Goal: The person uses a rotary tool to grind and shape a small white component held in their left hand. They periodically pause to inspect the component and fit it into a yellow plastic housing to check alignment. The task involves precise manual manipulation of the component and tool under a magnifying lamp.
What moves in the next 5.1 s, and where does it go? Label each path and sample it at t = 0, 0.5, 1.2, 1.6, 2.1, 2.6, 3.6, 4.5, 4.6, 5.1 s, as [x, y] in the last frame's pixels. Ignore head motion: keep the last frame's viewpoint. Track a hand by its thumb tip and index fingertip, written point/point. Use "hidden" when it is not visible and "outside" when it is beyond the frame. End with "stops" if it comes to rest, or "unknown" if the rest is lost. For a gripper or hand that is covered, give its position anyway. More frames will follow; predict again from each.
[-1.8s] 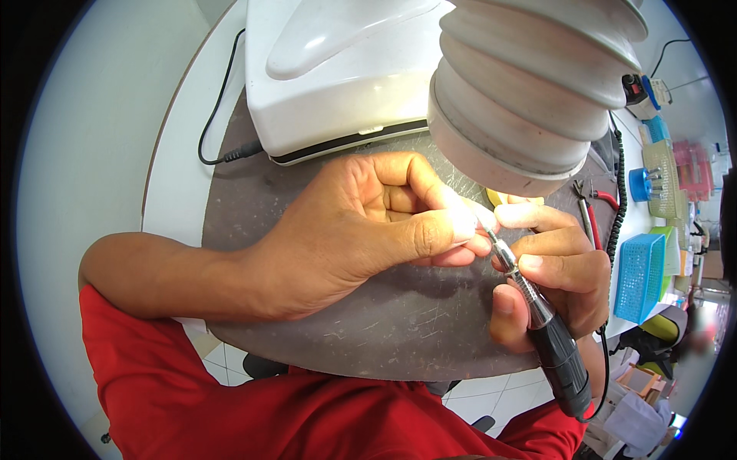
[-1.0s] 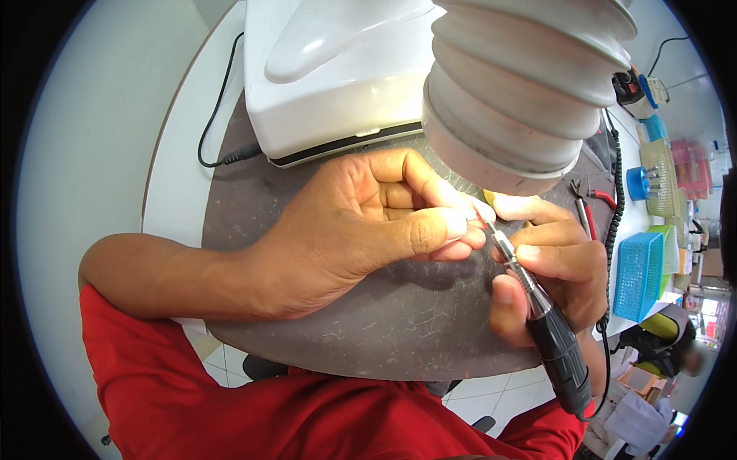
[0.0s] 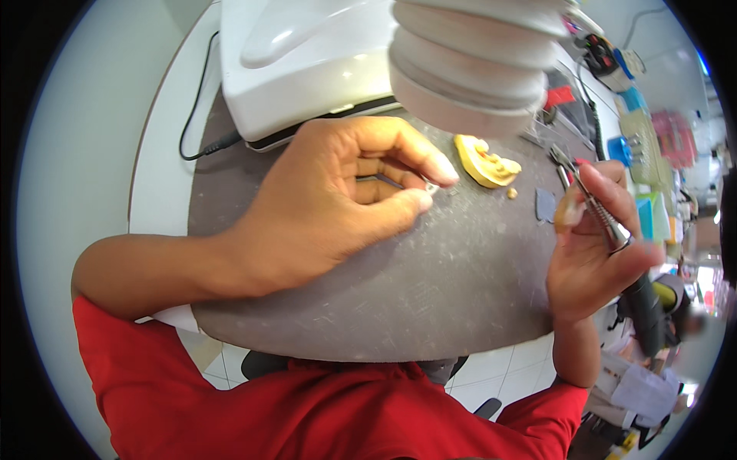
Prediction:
black and silver rotary tool: [626, 255] [613, 232] stops
small white dental component: [431, 189] [444, 176] [453, 190] [466, 202] [469, 223] [490, 187] [509, 188] [488, 201] stops
yellow dental arch model: [484, 164] [484, 164] [484, 164] [484, 164] [484, 164] [484, 164] [409, 180] [407, 184] [407, 171] [443, 176]
left hand: [420, 211]/[436, 184] [442, 168]/[443, 171] [444, 190]/[444, 184] [454, 206]/[459, 190] [452, 225]/[458, 207] [425, 187]/[430, 127] [426, 165]/[444, 149] [421, 188]/[448, 161] [406, 187]/[435, 137] [440, 206]/[454, 129]
right hand: [648, 252]/[576, 181] [602, 234]/[607, 221] [567, 218]/[571, 204] [468, 216]/[479, 195] [478, 228]/[488, 211] [509, 198]/[511, 181] [507, 209]/[516, 188] [495, 215]/[502, 198] [502, 211]/[508, 193] [501, 210]/[504, 194]

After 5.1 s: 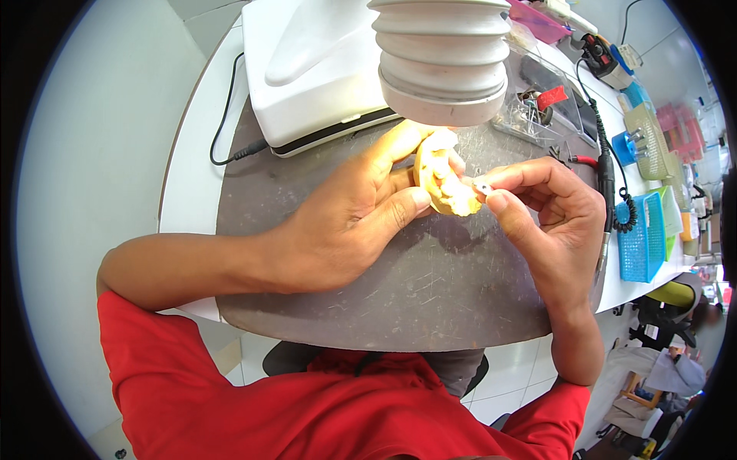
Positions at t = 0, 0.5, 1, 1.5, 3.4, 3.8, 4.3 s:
small white dental component: [484, 189] [478, 189] [470, 196] [468, 199] [467, 199] [471, 203] hidden
yellow dental arch model: [442, 175] [449, 174] [452, 182] stops
left hand: [436, 197]/[449, 132] [443, 215]/[446, 139] [444, 220]/[449, 143] [439, 221]/[450, 140] [439, 224]/[446, 145] [441, 235]/[448, 150] [441, 231]/[445, 142]
right hand: [496, 202]/[497, 187] [490, 198]/[488, 188] [483, 203]/[477, 197] [479, 206]/[475, 200] [481, 203]/[473, 200] [473, 209]/[472, 201] [472, 217]/[470, 198]

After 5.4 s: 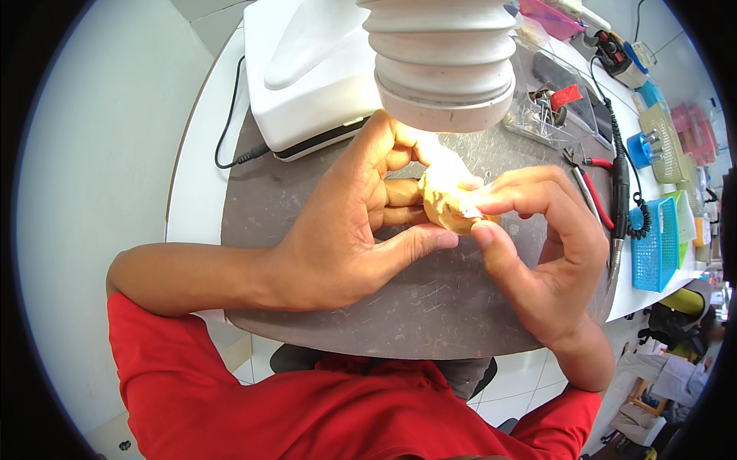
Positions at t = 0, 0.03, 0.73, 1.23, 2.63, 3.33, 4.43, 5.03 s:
black and silver rotary tool: [621, 216] [621, 216] [621, 216] [621, 216] [621, 216] [621, 217] [526, 223] [570, 226]
small white dental component: [471, 213] [468, 214] [449, 233] [482, 215] [471, 219] [468, 239] [415, 168] [451, 174]
yellow dental arch model: [451, 199] [451, 199] [456, 218] [460, 198] [456, 172] stops
left hand: [445, 238]/[440, 134] [445, 239]/[439, 132] [430, 234]/[420, 195] [443, 232]/[451, 157] [440, 231]/[456, 207] [473, 228]/[467, 225] [390, 166]/[394, 155] [447, 169]/[447, 143]
right hand: [489, 231]/[498, 204] [490, 231]/[500, 202] [470, 252]/[515, 209] [486, 224]/[487, 208] [479, 222]/[474, 214] [612, 230]/[622, 255] [457, 189]/[470, 166] [507, 212]/[515, 139]

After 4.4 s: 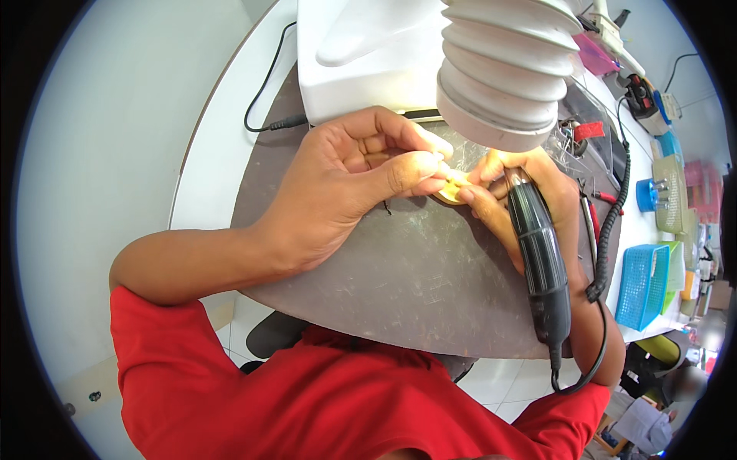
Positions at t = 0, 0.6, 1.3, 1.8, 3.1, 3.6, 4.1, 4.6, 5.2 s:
black and silver rotary tool: [534, 239] [577, 248] [522, 258] stops
small white dental component: [444, 168] [476, 181] stops
left hand: [422, 161]/[427, 152] [474, 175]/[476, 150] [461, 186]/[464, 156] [460, 191]/[469, 158] [456, 189]/[468, 161] stops
right hand: [475, 194]/[492, 176] [521, 226]/[540, 161] [479, 239]/[511, 209] [480, 240]/[512, 207] [484, 237]/[515, 204] [485, 244]/[507, 210] [487, 241]/[514, 207] stops

